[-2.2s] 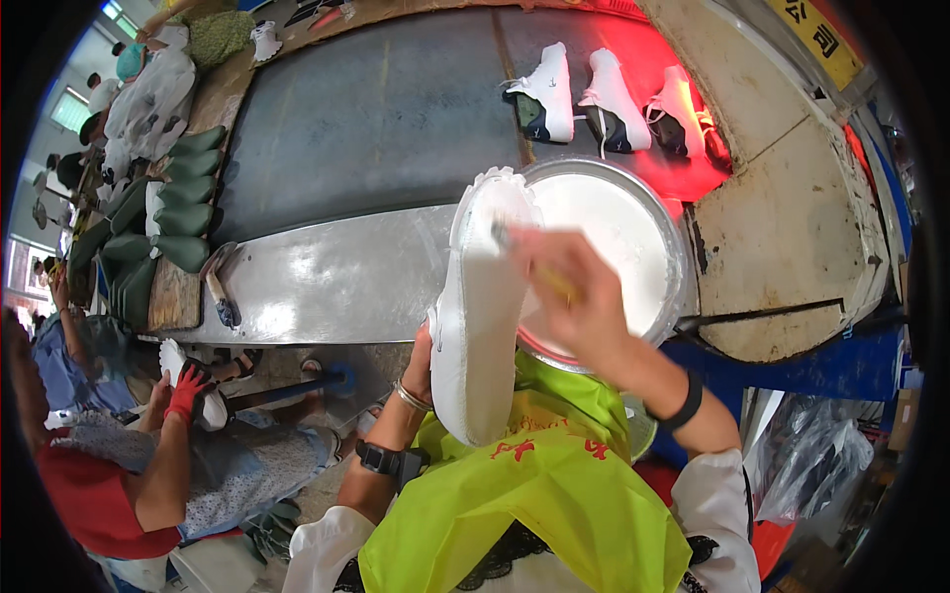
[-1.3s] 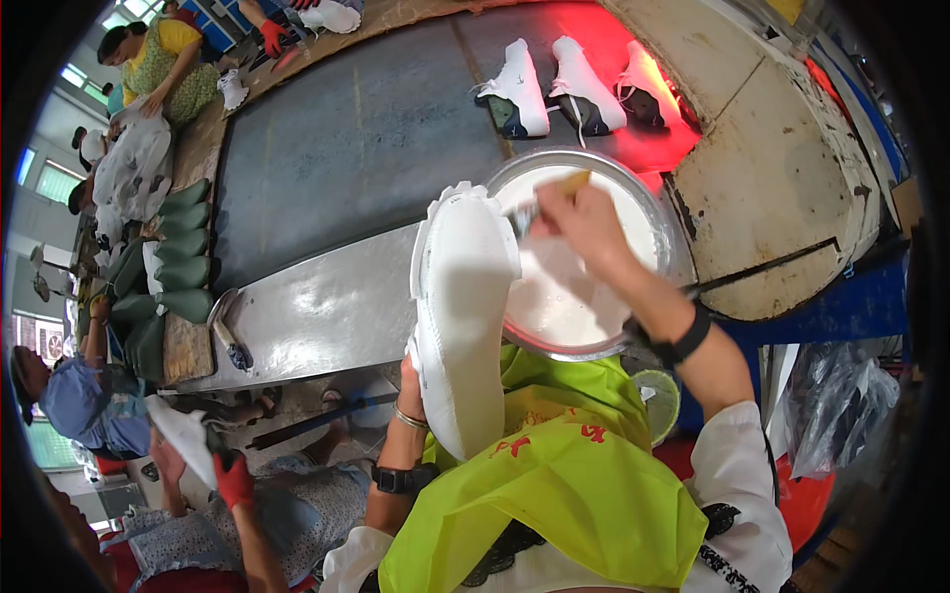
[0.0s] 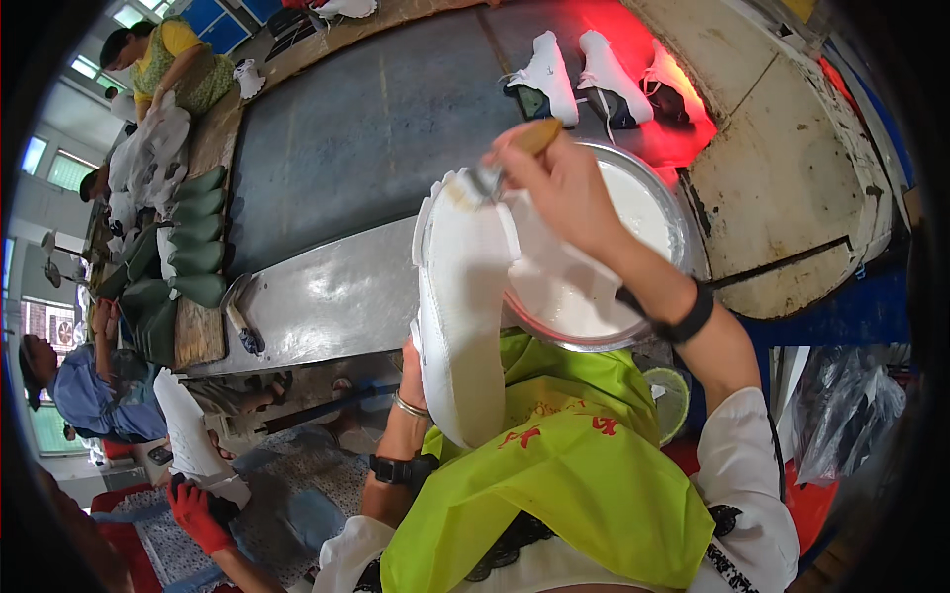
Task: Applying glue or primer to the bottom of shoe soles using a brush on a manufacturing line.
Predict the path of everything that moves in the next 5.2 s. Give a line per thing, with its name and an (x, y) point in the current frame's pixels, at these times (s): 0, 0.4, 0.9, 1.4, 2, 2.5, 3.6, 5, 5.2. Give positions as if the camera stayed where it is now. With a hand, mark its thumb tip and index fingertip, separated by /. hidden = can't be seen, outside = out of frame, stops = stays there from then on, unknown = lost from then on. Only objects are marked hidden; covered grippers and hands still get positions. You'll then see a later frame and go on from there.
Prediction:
wooden-handled glue brush: (502, 165) (492, 256) (591, 221) (655, 205) (651, 222) (687, 220) (654, 268) (654, 240) (632, 230)
white sneaker on green last: (462, 308) (434, 303) (415, 183) (470, 99) (460, 96) stops
white sneaker on green last: (197, 442) (197, 442) (197, 442) (197, 442) (197, 442) (264, 120) (334, 331) (303, 362) (392, 355)
left hand: (412, 320)/(454, 310) (395, 326)/(434, 311) (369, 219)/(415, 212) (462, 98)/(451, 123) (367, 207)/(336, 207) (303, 164)/(278, 178) (381, 350)/(324, 327) (404, 370)/(359, 349) (415, 392)/(401, 377)
right hand: (506, 174)/(495, 173) (495, 255)/(486, 243) (593, 213)/(586, 211) (672, 207)/(662, 200) (689, 216)/(673, 202) (718, 212)/(709, 215) (695, 266)/(673, 250) (675, 232)/(661, 226) (629, 237)/(629, 226)

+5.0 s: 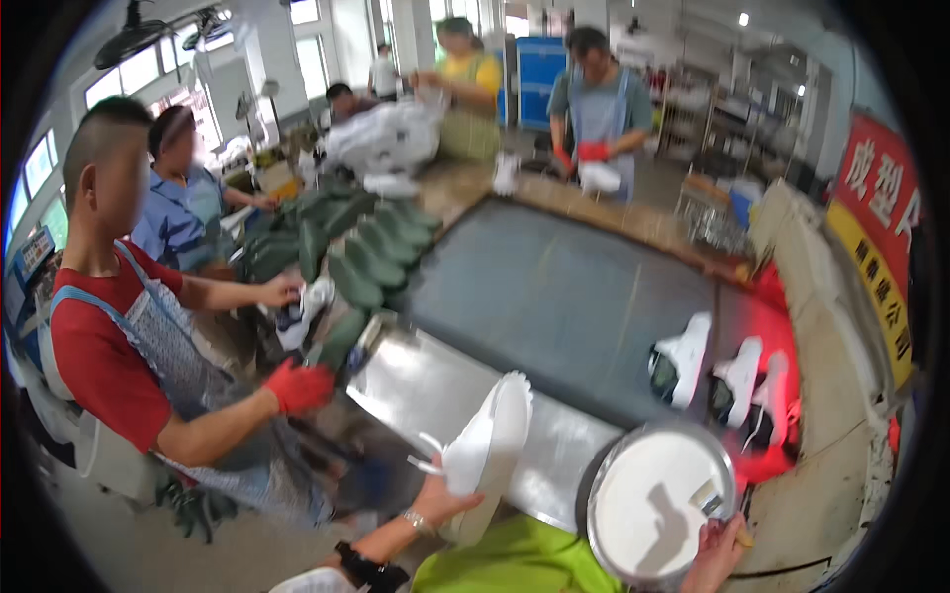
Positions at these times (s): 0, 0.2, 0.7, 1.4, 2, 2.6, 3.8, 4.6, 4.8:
wooden-handled glue brush: (720, 514) (712, 502) (693, 476) (682, 433) (646, 484) (677, 444) (629, 493) (680, 476) (732, 485)
white sneaker on green last: (487, 452) (492, 477) (571, 506) (616, 502) (616, 490) (616, 503) (591, 498) (621, 410) (662, 341)
left hand: (486, 496)/(457, 453) (470, 515)/(461, 494) (522, 559)/(511, 504) (556, 551)/(544, 492) (561, 538)/(553, 481) (555, 546)/(555, 486) (534, 544)/(533, 495) (577, 429)/(572, 406) (647, 347)/(625, 341)
right hand: (737, 515)/(729, 508) (707, 506)/(709, 499) (696, 472)/(695, 469) (681, 433)/(676, 431) (646, 480)/(650, 470) (686, 437)/(678, 436) (634, 494)/(632, 484) (682, 477)/(680, 474) (732, 485)/(733, 479)

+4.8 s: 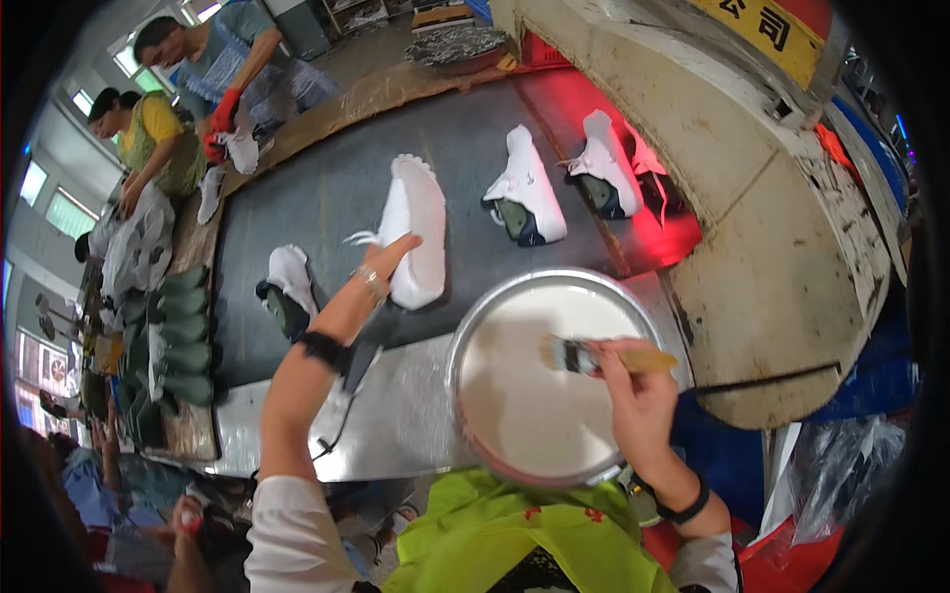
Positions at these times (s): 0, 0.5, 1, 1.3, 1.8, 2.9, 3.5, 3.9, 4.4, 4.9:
wooden-handled glue brush: (606, 357) (690, 355) (667, 354) (673, 366) (629, 413) (641, 411) (612, 408) (557, 359) (564, 359) (523, 369)
white sneaker on green last: (413, 233) (475, 169) (495, 297) stops
white sneaker on green last: (288, 292) (288, 292) (298, 285) (307, 272) (363, 419) (377, 415) (389, 433) (417, 459) (448, 450) (462, 447)
left hand: (419, 240)/(404, 244) (525, 200)/(462, 207) (310, 281)/(291, 302) (303, 260)/(306, 277) (352, 448)/(326, 440) (376, 430)/(315, 403) (348, 442)/(376, 433) (407, 480)/(439, 474) (417, 465)/(450, 455) (415, 459)/(457, 450)
right hand: (605, 359)/(602, 349) (701, 357)/(700, 348) (688, 349)/(679, 341) (693, 361)/(683, 351) (662, 413)/(651, 393) (681, 415)/(666, 389) (624, 395)/(619, 387) (554, 355)/(560, 350) (562, 361)/(560, 354) (515, 370)/(516, 364)

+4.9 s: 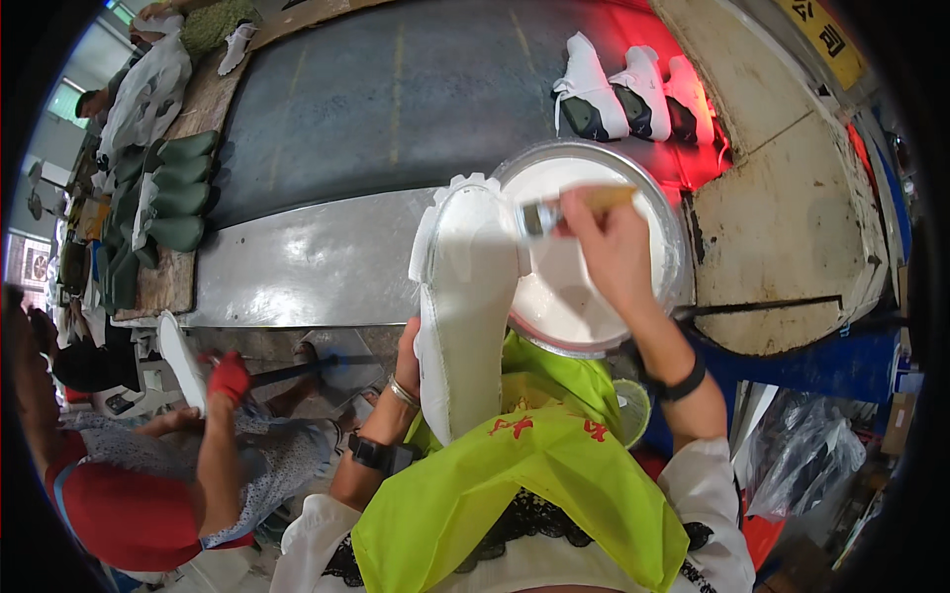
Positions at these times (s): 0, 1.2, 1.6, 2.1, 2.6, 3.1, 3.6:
wooden-handled glue brush: (572, 208) (602, 217) (554, 251) (532, 236) (555, 231) (507, 319) (525, 322)
white sneaker on green last: (468, 307) (442, 312) (471, 313) (469, 317) (456, 310) (459, 324) (458, 329)
left hand: (415, 311)/(459, 311) (400, 324)/(434, 323) (420, 317)/(462, 316) (419, 316)/(458, 314) (411, 324)/(445, 321) (409, 327)/(444, 324) (409, 330)/(448, 331)
right hand: (566, 203)/(563, 204) (605, 215)/(605, 212) (558, 242)/(550, 236) (536, 225)/(531, 225) (555, 224)/(553, 224) (527, 321)/(508, 306) (538, 331)/(509, 315)

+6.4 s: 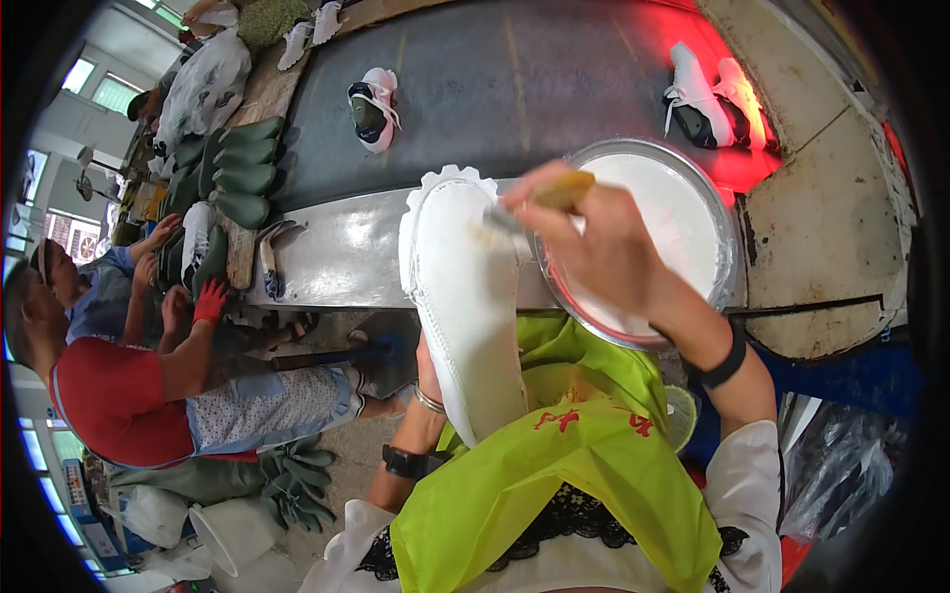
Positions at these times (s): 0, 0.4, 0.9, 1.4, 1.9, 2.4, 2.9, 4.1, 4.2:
wooden-handled glue brush: (531, 205) (474, 253) (630, 225) (762, 266) (751, 277) (760, 295) (761, 290) (748, 331) (748, 323)
white sneaker on green last: hidden (472, 307) (462, 167) (633, 91) (652, 93) stops
white sneaker on green last: (374, 108) (374, 108) (374, 108) (374, 108) (374, 108) (394, 101) (397, 116) (474, 266) (484, 277)
right hand: (531, 218)/(527, 211) (477, 266)/(474, 243) (635, 216)/(624, 218) (767, 260)/(757, 263) (775, 270)/(763, 262) (784, 287)/(773, 283) (765, 274)/(753, 271) (773, 326)/(760, 311) (768, 320)/(755, 305)

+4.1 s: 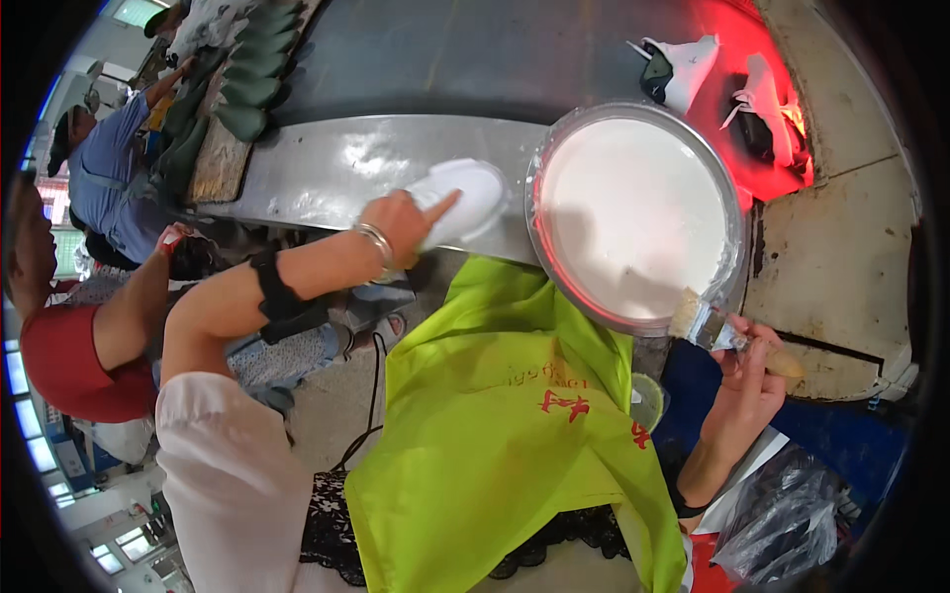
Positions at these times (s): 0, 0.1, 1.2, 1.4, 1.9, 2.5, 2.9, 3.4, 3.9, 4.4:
wooden-handled glue brush: (735, 338) (736, 329) (500, 96) (605, 89) (435, 57) (654, 150) (623, 189) (629, 171) (629, 228) (544, 283)
white sneaker on green last: (453, 205) (462, 218) (470, 257) (502, 272) (487, 300) (440, 260) (460, 256) (511, 253) (511, 251) (507, 263)
left hand: (408, 248)/(444, 182) (428, 252)/(470, 198) (421, 277)/(469, 231) (456, 306)/(489, 239) (488, 315)/(475, 224) (400, 274)/(435, 228) (417, 213)/(468, 198) (463, 240)/(511, 241) (462, 244)/(505, 233) (455, 247)/(498, 242)
right hand: (762, 340)/(752, 320) (759, 332)/(748, 312) (502, 102)/(493, 104) (603, 73)/(600, 72) (432, 84)/(433, 63) (649, 145)/(648, 137) (623, 180)/(628, 182) (631, 158)/(623, 155) (636, 206)/(628, 211) (574, 294)/(572, 286)

